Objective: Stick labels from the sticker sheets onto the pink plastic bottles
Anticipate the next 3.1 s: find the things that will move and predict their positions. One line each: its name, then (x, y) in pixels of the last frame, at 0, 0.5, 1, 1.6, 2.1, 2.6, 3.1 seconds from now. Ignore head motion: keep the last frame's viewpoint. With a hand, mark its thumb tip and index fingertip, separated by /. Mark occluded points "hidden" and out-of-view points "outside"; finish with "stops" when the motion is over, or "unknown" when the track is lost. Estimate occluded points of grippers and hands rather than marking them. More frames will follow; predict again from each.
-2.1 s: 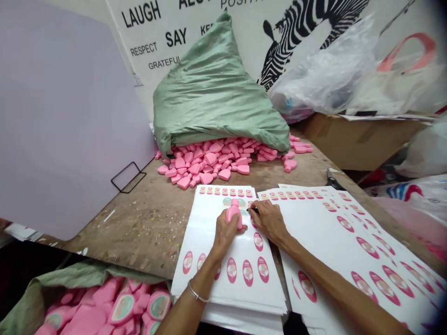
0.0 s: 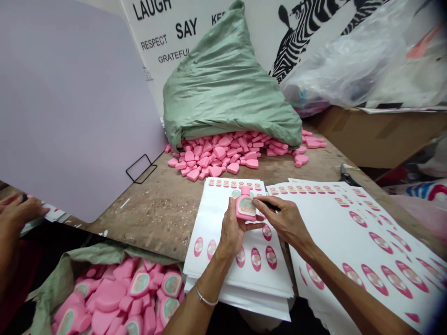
pink plastic bottle: (245, 206) (246, 205) (249, 206) (252, 210) (253, 213) (252, 211) (249, 208)
green label sticker: (247, 207) (247, 206) (251, 206) (253, 211) (256, 211) (254, 212) (252, 210)
left hand: (232, 197)/(251, 200) (233, 195)/(252, 199) (236, 197)/(249, 198) (238, 199)/(256, 205) (238, 199)/(263, 209) (238, 200)/(260, 201) (260, 214)/(259, 200)
right hand: (254, 202)/(253, 201) (256, 202)/(254, 201) (258, 205)/(258, 202) (253, 206)/(256, 208) (259, 206)/(266, 213) (258, 207)/(261, 214) (257, 210)/(258, 210)

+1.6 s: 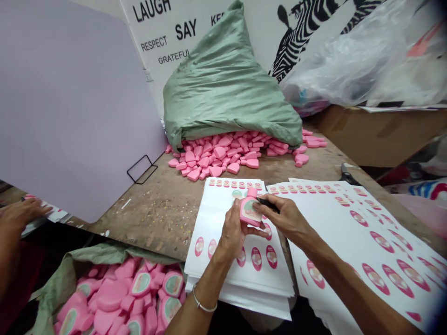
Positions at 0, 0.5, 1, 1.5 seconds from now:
left hand: (238, 198)/(256, 205) (238, 199)/(262, 209) (238, 200)/(259, 201) (260, 213)/(259, 200)
right hand: (253, 205)/(256, 208) (259, 205)/(265, 212) (257, 207)/(260, 213) (257, 210)/(258, 210)

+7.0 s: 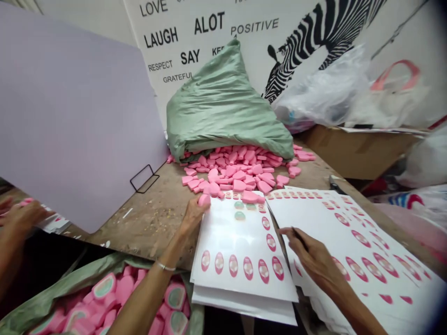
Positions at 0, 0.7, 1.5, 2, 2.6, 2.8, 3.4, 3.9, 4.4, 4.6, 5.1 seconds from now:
pink plastic bottle: (204, 200) (232, 222) (232, 221) (238, 221) (237, 221) (242, 226) (167, 215) stops
pink plastic bottle: (251, 197) (251, 197) (251, 197) (251, 197) (251, 197) (251, 197) (242, 234) (246, 207) stops
black tweezers: (297, 235) (251, 213) (263, 208) (263, 222) (258, 215) (253, 213) (256, 217) (265, 198) (264, 203) (262, 202) (270, 203)
green label sticker: (240, 216) (240, 216) (245, 208) (239, 222) (238, 222) (243, 227) (166, 214) stops
left hand: (212, 204)/(211, 201) (234, 211)/(235, 214) (223, 206)/(235, 213) (226, 207)/(243, 213) (245, 221)/(243, 214) (250, 227)/(250, 219) (237, 227)/(236, 220) (252, 196)/(250, 202) (252, 196)/(251, 202) (252, 196)/(250, 203) (239, 192)/(253, 201)
right hand: (286, 233)/(280, 229) (250, 210)/(250, 213) (251, 207)/(253, 211) (248, 218)/(245, 216) (248, 216)/(249, 209) (241, 217)/(243, 203) (256, 222)/(250, 217) (261, 199)/(262, 201) (259, 202)/(262, 204) (258, 202)/(261, 203) (259, 200)/(258, 198)

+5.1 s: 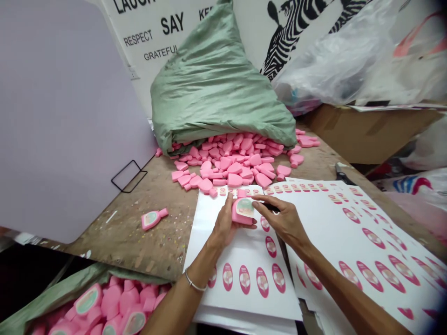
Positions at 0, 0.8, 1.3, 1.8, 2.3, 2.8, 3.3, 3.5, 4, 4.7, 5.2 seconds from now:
pink plastic bottle: (243, 209) (240, 218) (238, 220) (166, 235) (158, 236) stops
pink plastic bottle: (206, 187) (206, 187) (206, 187) (206, 188) (212, 246) (226, 211) stops
black tweezers: (269, 207) (268, 218) (276, 199) (221, 190) (219, 231) (247, 196) (247, 200) stops
green label sticker: (245, 207) (241, 219) (238, 221) hidden hidden hidden hidden hidden hidden hidden hidden
left hand: (232, 193)/(249, 202) (228, 199)/(251, 212) (251, 228)/(252, 214) (168, 245)/(169, 225) (203, 258)/(206, 233) (228, 200)/(230, 205) (228, 198)/(231, 202) (228, 199)/(231, 202) (227, 199)/(231, 203) (227, 199)/(231, 202) (224, 198)/(229, 203)
right hand: (256, 203)/(255, 199) (252, 216)/(249, 211) (252, 208)/(255, 191) (214, 195)/(218, 188) (223, 238)/(218, 232) (243, 195)/(244, 196) (243, 199)/(244, 201) (244, 199)/(245, 201) (245, 200)/(246, 202) (243, 198)/(246, 199) (240, 196)/(246, 199)

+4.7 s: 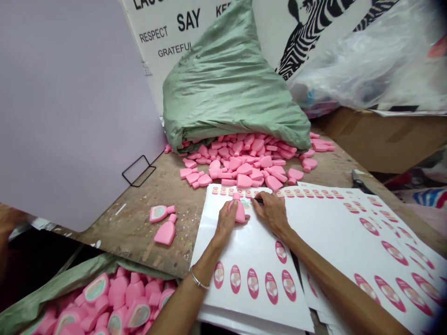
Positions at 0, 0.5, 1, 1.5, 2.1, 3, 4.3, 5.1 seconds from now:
pink plastic bottle: (238, 210) (237, 209) (239, 215) (239, 220) (239, 224) (215, 262) (221, 259) (217, 251)
black tweezers: (258, 200) (260, 202) (263, 215) (265, 219) (265, 219) (283, 254) (281, 251) (289, 256)
green label sticker: (246, 202) (245, 199) (239, 212) (241, 215) (240, 217) (220, 253) (220, 253) (217, 249)
left hand: (237, 200)/(240, 203) (234, 198)/(238, 203) (226, 201)/(244, 207) (225, 204)/(245, 208) (248, 225)/(246, 215) (233, 264)/(228, 252) (224, 257)/(225, 251) (213, 246)/(210, 232)
right hand: (252, 200)/(255, 200) (250, 197)/(256, 201) (249, 211)/(245, 206) (251, 217)/(246, 212) (250, 217)/(248, 211) (273, 252)/(278, 244) (284, 256)/(283, 248) (285, 255)/(282, 243)

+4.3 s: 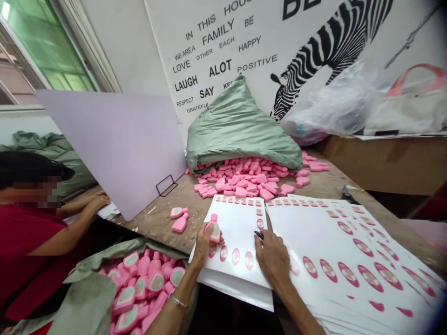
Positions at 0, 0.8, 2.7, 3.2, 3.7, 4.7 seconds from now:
pink plastic bottle: (213, 230) (211, 227) (192, 216) stops
pink plastic bottle: hidden hidden (212, 226) (224, 223) (235, 233) hidden
black tweezers: (259, 235) (265, 239) (329, 228) (323, 222) (259, 235) (259, 229)
white sticker sheet: (236, 234) (236, 234) (266, 241) (306, 234) stops
green label sticker: (214, 231) (212, 227) (192, 215) stops
left hand: (213, 225)/(217, 229) (208, 219)/(209, 216) (215, 223)/(215, 224) (226, 217)/(230, 223) (238, 228)/(241, 233) unknown
right hand: (260, 238)/(262, 235) (261, 237)/(263, 232) (312, 222)/(326, 239) (313, 224)/(323, 229) (257, 234)/(259, 236) (249, 225)/(251, 227)

